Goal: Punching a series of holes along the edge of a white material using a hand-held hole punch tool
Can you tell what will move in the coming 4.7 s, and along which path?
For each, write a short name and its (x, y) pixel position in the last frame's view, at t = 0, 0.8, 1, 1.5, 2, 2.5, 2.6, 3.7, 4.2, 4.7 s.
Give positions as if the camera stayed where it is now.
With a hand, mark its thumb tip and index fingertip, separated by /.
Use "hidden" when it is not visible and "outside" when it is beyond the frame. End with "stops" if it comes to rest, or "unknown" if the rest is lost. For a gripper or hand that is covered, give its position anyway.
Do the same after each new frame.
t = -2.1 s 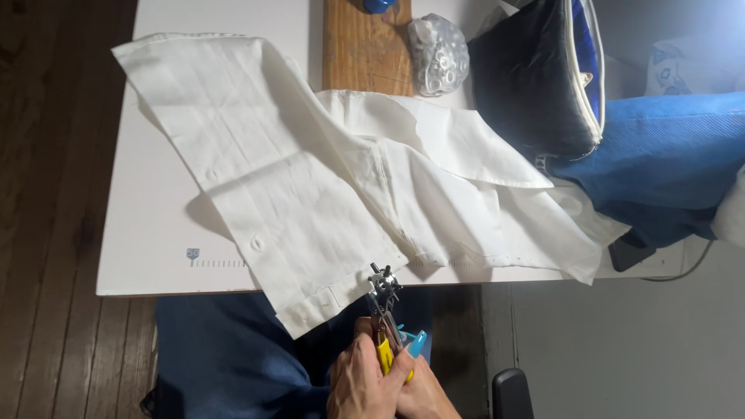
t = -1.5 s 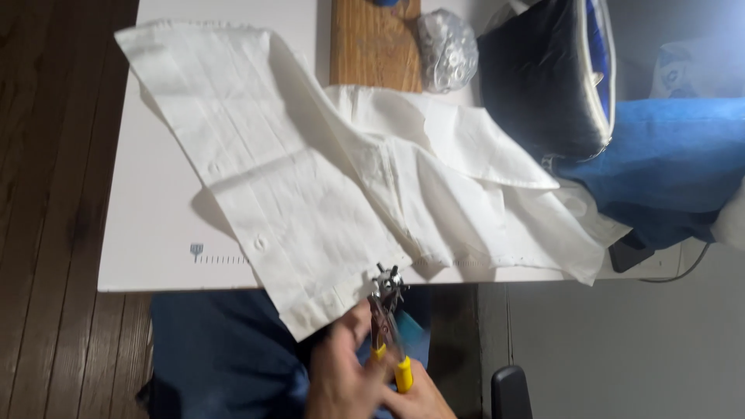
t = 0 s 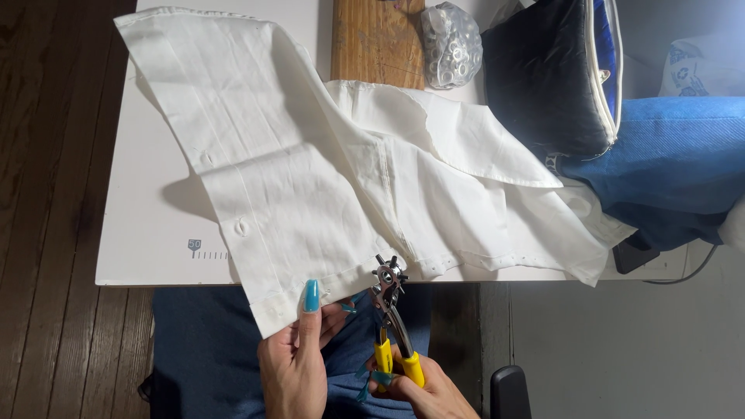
left hand: (313, 298)/(341, 304) (311, 298)/(340, 304) (315, 299)/(338, 300) (405, 361)/(395, 349) (421, 357)/(389, 325) (332, 300)/(343, 299) (331, 298)/(342, 293) (372, 346)/(373, 318) (418, 344)/(410, 334) (427, 351)/(406, 331)
right hand: (388, 376)/(367, 364) (389, 377)/(374, 370) (382, 376)/(376, 377) (369, 391)/(368, 375) (369, 386)/(359, 352) (383, 387)/(367, 365) (383, 387)/(363, 360) (369, 383)/(369, 367) unknown

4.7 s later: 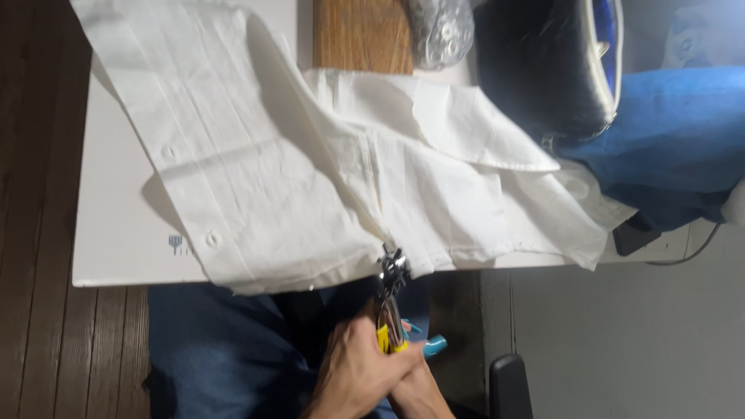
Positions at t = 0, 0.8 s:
left hand: (420, 344)/(399, 324) (317, 293)/(330, 295)
right hand: (376, 354)/(367, 351) (385, 376)/(361, 357)

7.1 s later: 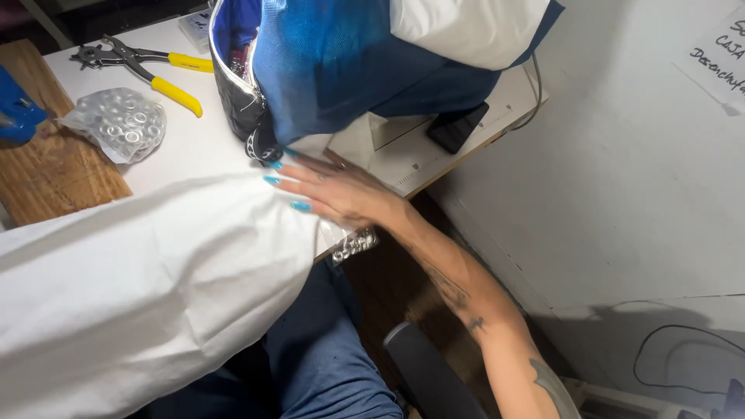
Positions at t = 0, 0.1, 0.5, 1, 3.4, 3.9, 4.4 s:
white fabric garment: (157, 285) (144, 287) (110, 314) (125, 295) hidden hidden hidden
blue eyelet press on wooden base: (35, 134) (35, 134) (35, 134) (35, 134) (35, 134) outside outside
small clear bag of metal eyelets: (355, 244) (355, 244) (355, 244) (332, 225) hidden hidden hidden
right hand: (308, 205)/(277, 183) (292, 198)/(263, 176) (294, 204)/(263, 183) (362, 193)/(371, 180) outside outside (11, 301)/(34, 252)

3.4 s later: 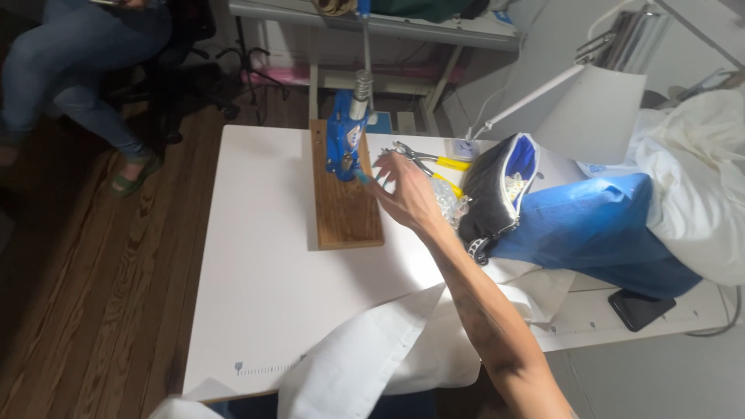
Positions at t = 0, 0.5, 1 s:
blue eyelet press on wooden base: (346, 163) (342, 178) (368, 233)
right hand: (368, 178)/(379, 162) (332, 182)/(342, 183) (411, 285)/(415, 259)

